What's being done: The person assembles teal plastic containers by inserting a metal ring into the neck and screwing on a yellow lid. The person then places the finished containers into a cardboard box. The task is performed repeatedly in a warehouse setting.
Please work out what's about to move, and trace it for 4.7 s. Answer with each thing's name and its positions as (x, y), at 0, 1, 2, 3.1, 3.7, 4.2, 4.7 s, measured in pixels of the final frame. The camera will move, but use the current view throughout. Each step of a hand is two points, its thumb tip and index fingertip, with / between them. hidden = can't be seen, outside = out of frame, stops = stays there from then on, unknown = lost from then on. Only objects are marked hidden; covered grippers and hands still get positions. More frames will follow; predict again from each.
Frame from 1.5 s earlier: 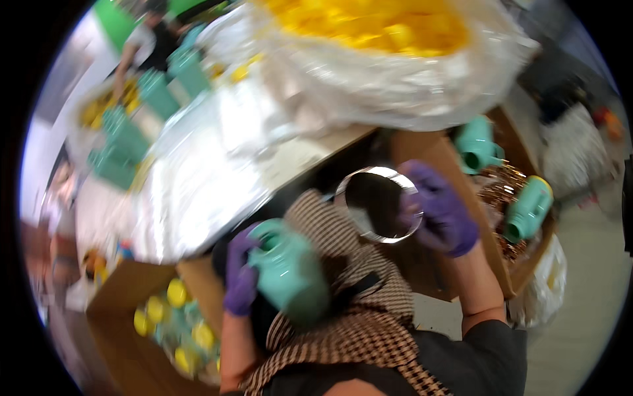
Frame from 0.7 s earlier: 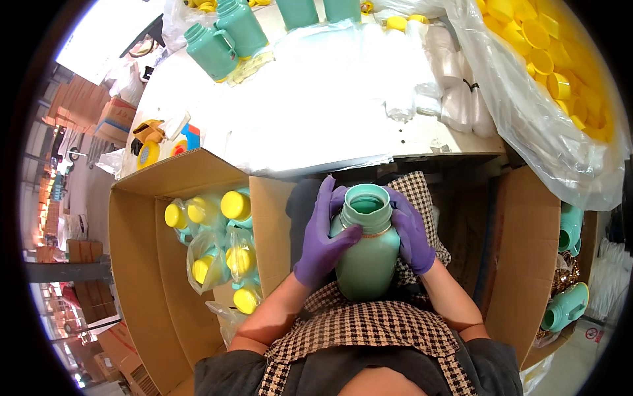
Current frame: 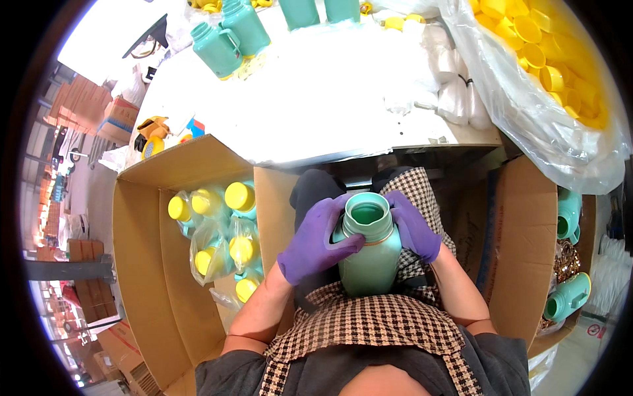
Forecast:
teal plastic container: (369, 250) (360, 218) (326, 182) (372, 217) (372, 217) (424, 230) (169, 276)
copper metal ring: (368, 230) (354, 183) (358, 220) hidden hidden hidden hidden
yellow lid: hidden hidden (404, 257) hidden hidden hidden (201, 331)
clear plastic bag: hidden hidden hidden (307, 133) (322, 146) (449, 202) (162, 256)
left hand: (362, 242)/(357, 197) (359, 164)/(359, 160) (317, 231)/(306, 194) (307, 165)/(302, 153) (298, 151)/(303, 145) (388, 277)/(388, 242) (209, 299)/(202, 287)
right hand: (390, 218)/(376, 209) (557, 113)/(568, 110) (386, 271)/(431, 241) (319, 143)/(316, 137) (379, 136)/(370, 126) (426, 275)/(417, 269) (307, 302)/(285, 299)

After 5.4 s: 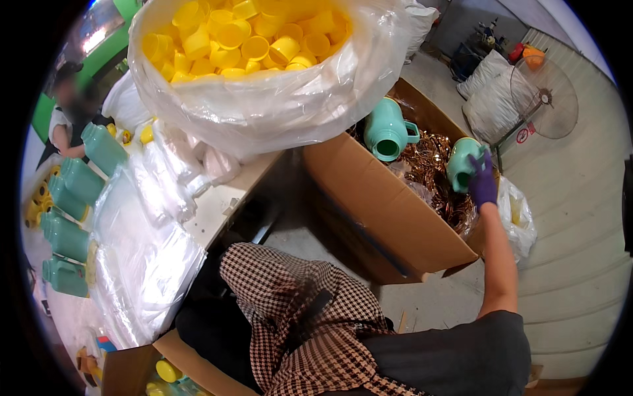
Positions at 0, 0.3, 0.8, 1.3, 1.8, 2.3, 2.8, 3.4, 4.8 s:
teal plastic container: (464, 164) (428, 149) (228, 317) (241, 319) (241, 329) (231, 331) (218, 347) (219, 338) (235, 337)
copper metal ring: hidden hidden hidden hidden hidden (416, 121) (234, 276) (188, 281) (217, 321)
left hand: outside/(181, 394) (206, 374)/(162, 329) (171, 305)/(170, 293) (198, 320)/(191, 309) (193, 327)/(188, 315) (196, 343)/(183, 308) (217, 343)/(187, 306) (204, 339)/(182, 300) (219, 329)/(206, 306)
right hand: (469, 173)/(470, 153) (499, 119)/(470, 86) (424, 135)/(425, 128) (419, 158)/(422, 158) (432, 192)/(436, 188) (442, 122)/(435, 131) (224, 255)/(209, 246) (196, 277)/(188, 260) (254, 342)/(226, 316)

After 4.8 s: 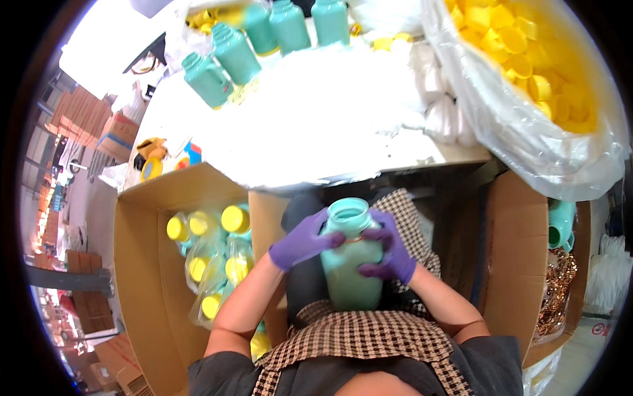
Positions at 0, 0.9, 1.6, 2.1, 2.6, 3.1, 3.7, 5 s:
teal plastic container: (351, 257) (301, 214) (365, 244) (361, 240) (365, 237) (418, 234) (197, 369) hidden
copper metal ring: (349, 232) (316, 268) hidden hidden hidden hidden hidden hidden
yellow lid: hidden (543, 93) hidden hidden hidden hidden (190, 382) hidden
clear plastic bag: hidden hidden hidden (295, 146) (304, 173) (413, 226) (191, 371) hidden
left hand: (347, 239)/(349, 213) (284, 249)/(282, 223) (331, 267)/(326, 245) (315, 273)/(322, 250) (307, 210)/(308, 204) (385, 281)/(381, 247) (207, 349)/(202, 348) (220, 53)/(225, 29)
right hand: (357, 274)/(362, 237) (541, 101)/(553, 84) (415, 196)/(417, 195) (321, 141)/(314, 133) (366, 206)/(363, 194) (388, 287)/(380, 287) (318, 284)/(299, 277) (303, 17)/(283, 8)

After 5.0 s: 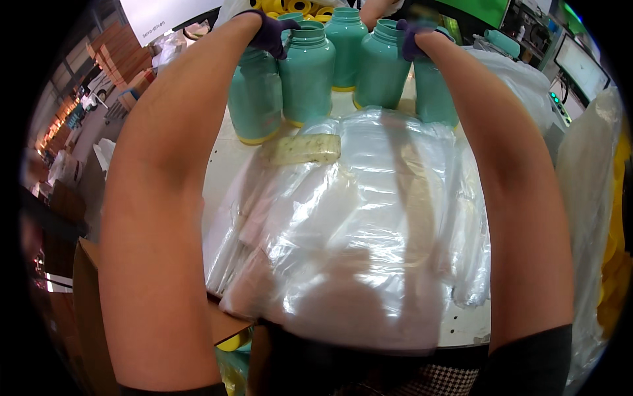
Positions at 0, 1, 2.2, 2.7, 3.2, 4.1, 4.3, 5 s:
teal plastic container: (255, 94) (398, 393) outside (375, 390) outside outside outside outside
teal plastic container: (307, 75) (573, 240) hidden hidden hidden hidden hidden hidden

